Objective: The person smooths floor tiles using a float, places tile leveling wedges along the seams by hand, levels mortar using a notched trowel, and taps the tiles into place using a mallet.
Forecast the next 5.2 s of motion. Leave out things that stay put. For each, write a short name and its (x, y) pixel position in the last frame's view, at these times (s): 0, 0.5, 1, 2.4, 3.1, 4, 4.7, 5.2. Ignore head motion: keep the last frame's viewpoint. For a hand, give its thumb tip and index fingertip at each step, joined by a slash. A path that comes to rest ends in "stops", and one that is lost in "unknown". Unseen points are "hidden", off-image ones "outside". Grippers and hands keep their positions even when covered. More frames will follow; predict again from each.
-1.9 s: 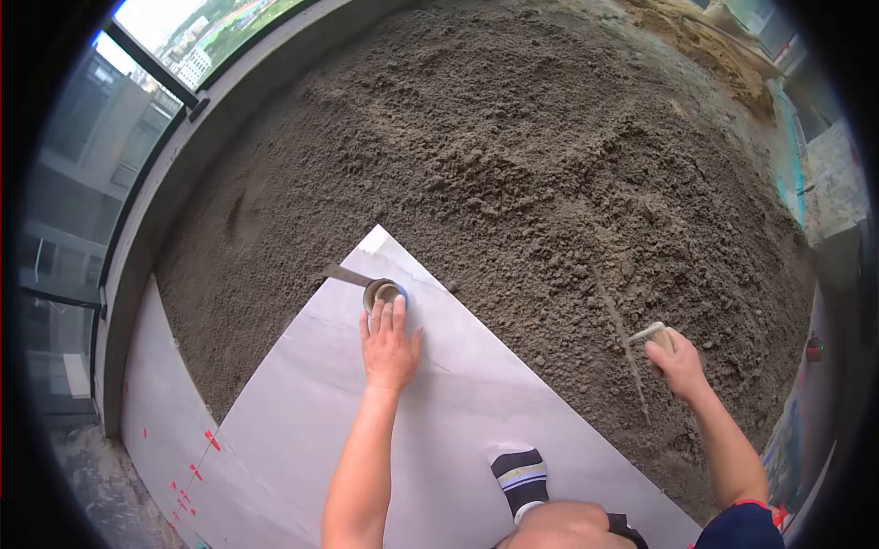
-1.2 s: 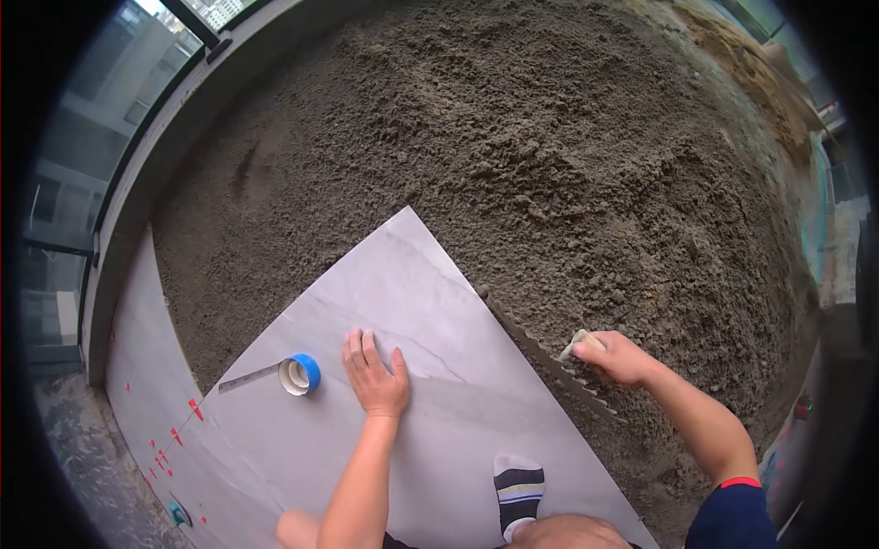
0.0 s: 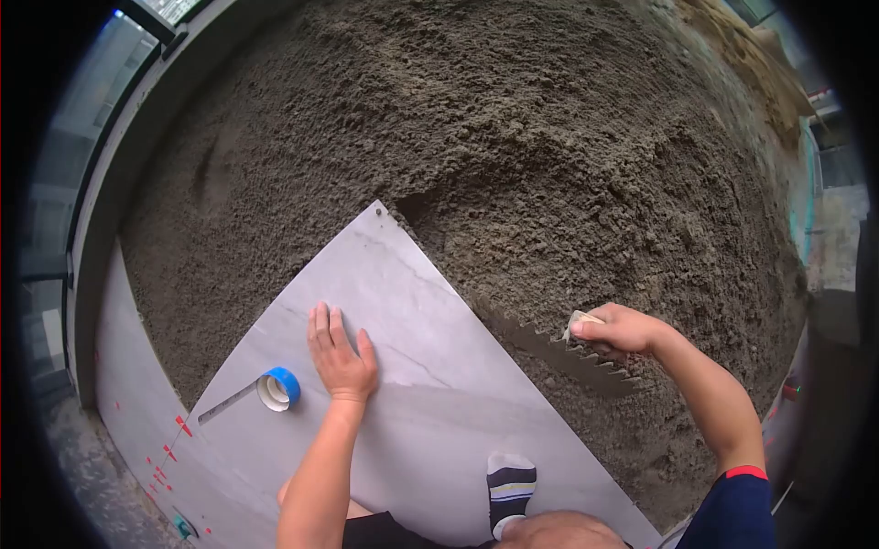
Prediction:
notched trowel with wooden handle: (570, 346) (539, 283) (527, 348) hidden hidden hidden hidden (719, 391)
white rubber mallet: hidden hidden hidden outside outside outside hidden (522, 276)
left hand: (360, 333)/(335, 308) (354, 340)/(332, 315) (353, 347)/(331, 320) outside outside outside outside outside
right hand: (571, 324)/(596, 342) (556, 277)/(566, 299) (541, 333)/(552, 351) (332, 462)/(353, 447) outside outside outside (516, 303)/(519, 328)

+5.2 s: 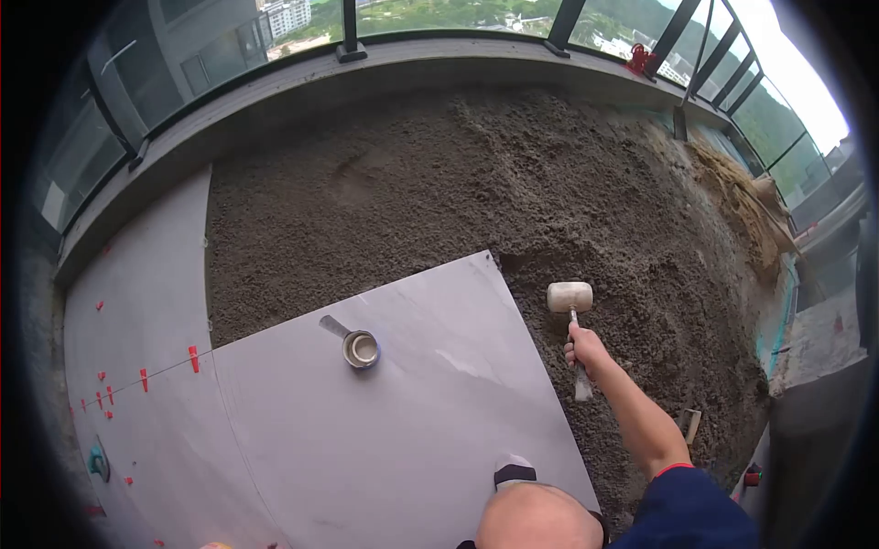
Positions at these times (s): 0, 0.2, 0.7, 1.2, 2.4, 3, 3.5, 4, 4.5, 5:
notched trowel with wooden handle: (688, 425) (688, 425) (688, 425) (688, 425) (688, 425) (688, 425) (688, 425) (688, 425) (760, 354) (378, 249)
white rubber mallet: (571, 309) (547, 320) (671, 337) (546, 312) (574, 315) (398, 452) (387, 459) stops
left hand: (274, 537)/(268, 532) (270, 493)/(252, 488) (270, 531)/(253, 529) (252, 462)/(234, 461) (254, 439)/(232, 443) (242, 414)/(203, 401) (230, 416)/(205, 396) (250, 420)/(229, 408) (306, 415)/(291, 405) (261, 368)/(243, 354)
right hand: (563, 327)/(561, 344) (548, 341)/(547, 357) (670, 298)/(661, 311) (557, 326)/(559, 348) (588, 333)/(590, 355) (426, 467)/(446, 457) (627, 369)/(631, 373) (700, 423)/(719, 424) (735, 352)/(741, 355) (391, 230)/(395, 221)

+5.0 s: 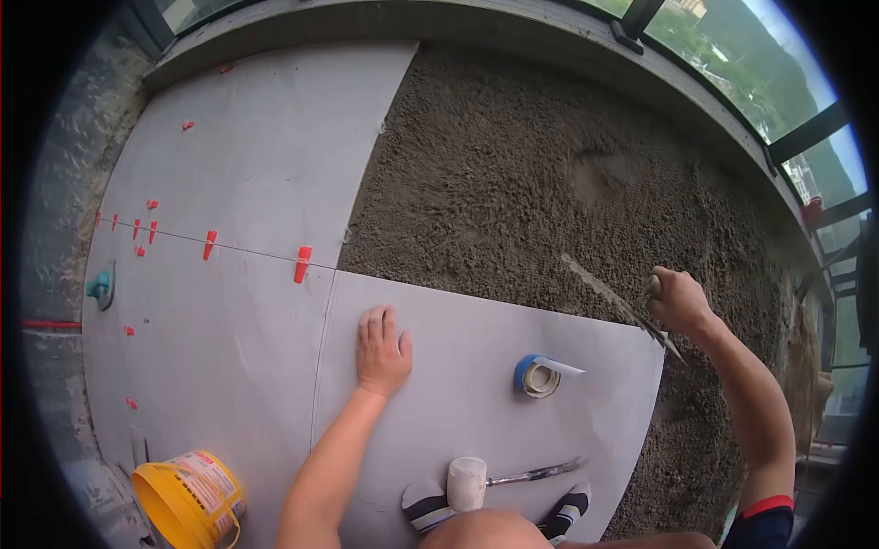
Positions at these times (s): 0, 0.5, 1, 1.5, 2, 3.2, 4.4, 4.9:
notched trowel with wooden handle: (632, 305) (532, 291) (539, 219) (527, 200) stops
white rubber mallet: (483, 482) (483, 482) (483, 482) (483, 482) (485, 483) (481, 269) (480, 267) (425, 52)
left hand: (405, 335)/(390, 308) (388, 310)/(374, 289) (387, 313)/(375, 292) (385, 311)/(375, 288) (386, 312)/(375, 290) (337, 331)/(317, 324) (334, 329)/(320, 324) (325, 314)/(292, 290)
right hand: (655, 297)/(662, 290) (553, 282)/(556, 270) (564, 210)/(570, 210) (596, 338)/(600, 342) (548, 468)/(542, 443) (488, 274)/(516, 290) (485, 282)/(502, 301) (472, 69)/(486, 96)

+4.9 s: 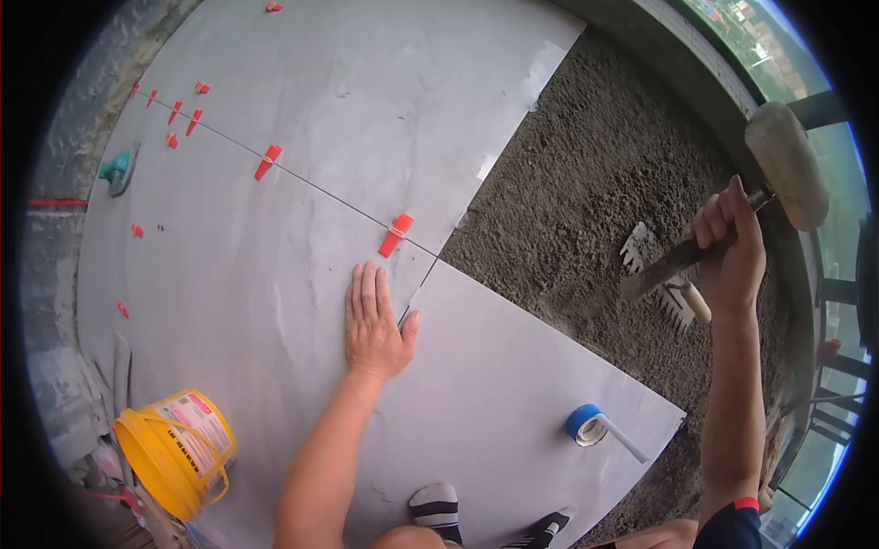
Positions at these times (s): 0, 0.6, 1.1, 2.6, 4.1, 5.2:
white rubber mallet: (769, 185) (617, 212) (750, 188) (647, 265) (641, 454) (543, 519)
blue coiled tape measure: (588, 425) (588, 425) (588, 425) (588, 425) (594, 428) (314, 378)
left hand: (414, 310)/(379, 270) (411, 308)/(380, 265) (410, 308)/(384, 267) (402, 310)/(382, 267) (599, 446)/(608, 407) (440, 409)/(398, 378)
right hand: (740, 178)/(736, 214) (593, 188)/(594, 216) (728, 165)/(734, 192) (649, 278)/(646, 303) (632, 465)/(620, 477) (557, 529)/(569, 524)

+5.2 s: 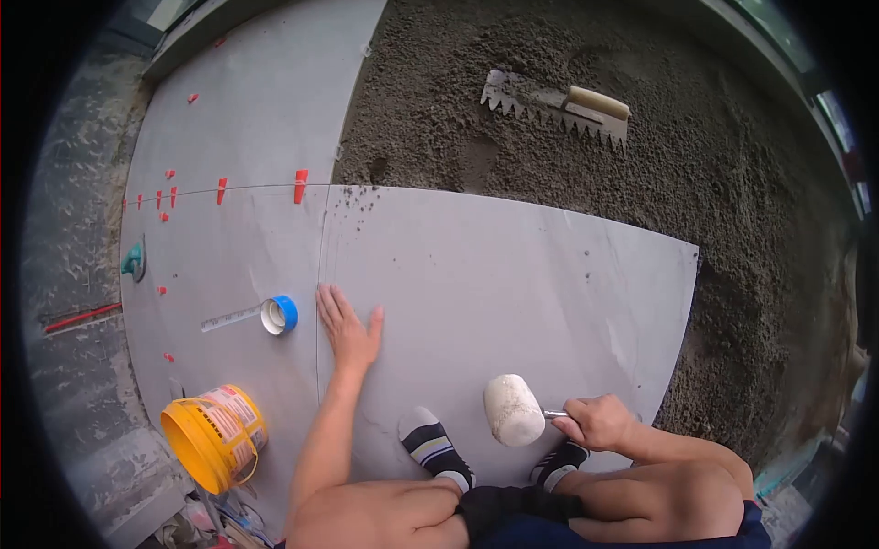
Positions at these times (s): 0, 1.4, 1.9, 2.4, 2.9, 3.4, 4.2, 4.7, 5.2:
white rubber mallet: (525, 410) (541, 371) (622, 345) (686, 343) (578, 321) (527, 277) (566, 339) (560, 382) (621, 380)
left hand: (377, 308)/(327, 287) (372, 298)/(323, 271) (367, 300)/(323, 273) (368, 302)/(322, 275) (375, 301)/(320, 275) (382, 301)/(323, 275) (410, 168)/(351, 154) unknown
right hand: (557, 426)/(578, 419) (580, 387)/(596, 391) (636, 369)/(629, 379) (678, 366)/(666, 379) (596, 343)/(602, 351) (547, 300)/(563, 321) (586, 370)/(597, 385) (584, 409)/(600, 405) (634, 400)/(624, 404)

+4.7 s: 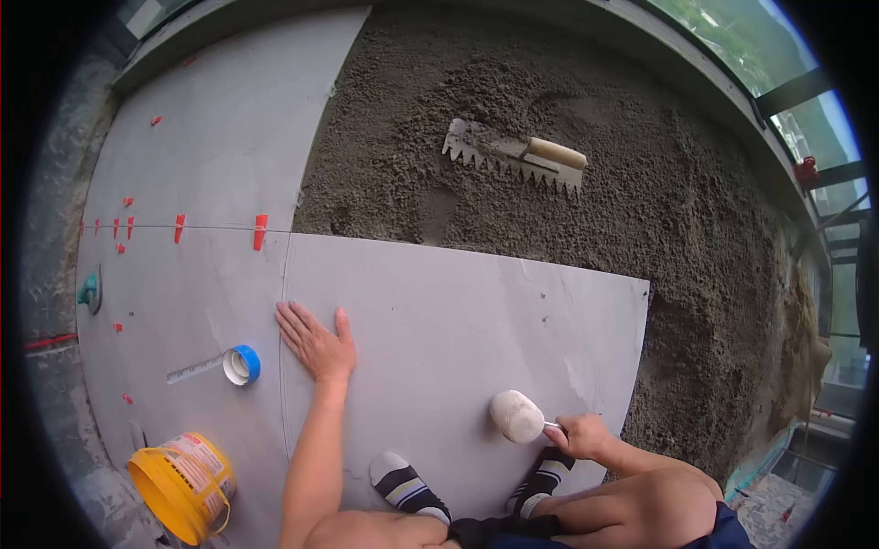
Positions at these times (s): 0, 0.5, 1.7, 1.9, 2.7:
white rubber mallet: (525, 419) (583, 411) (486, 425) (432, 456) (445, 449)
right hand: (551, 441)/(565, 435) (598, 428)/(589, 432) (514, 453)/(535, 455) (470, 455)/(483, 451) (601, 356)/(617, 323)

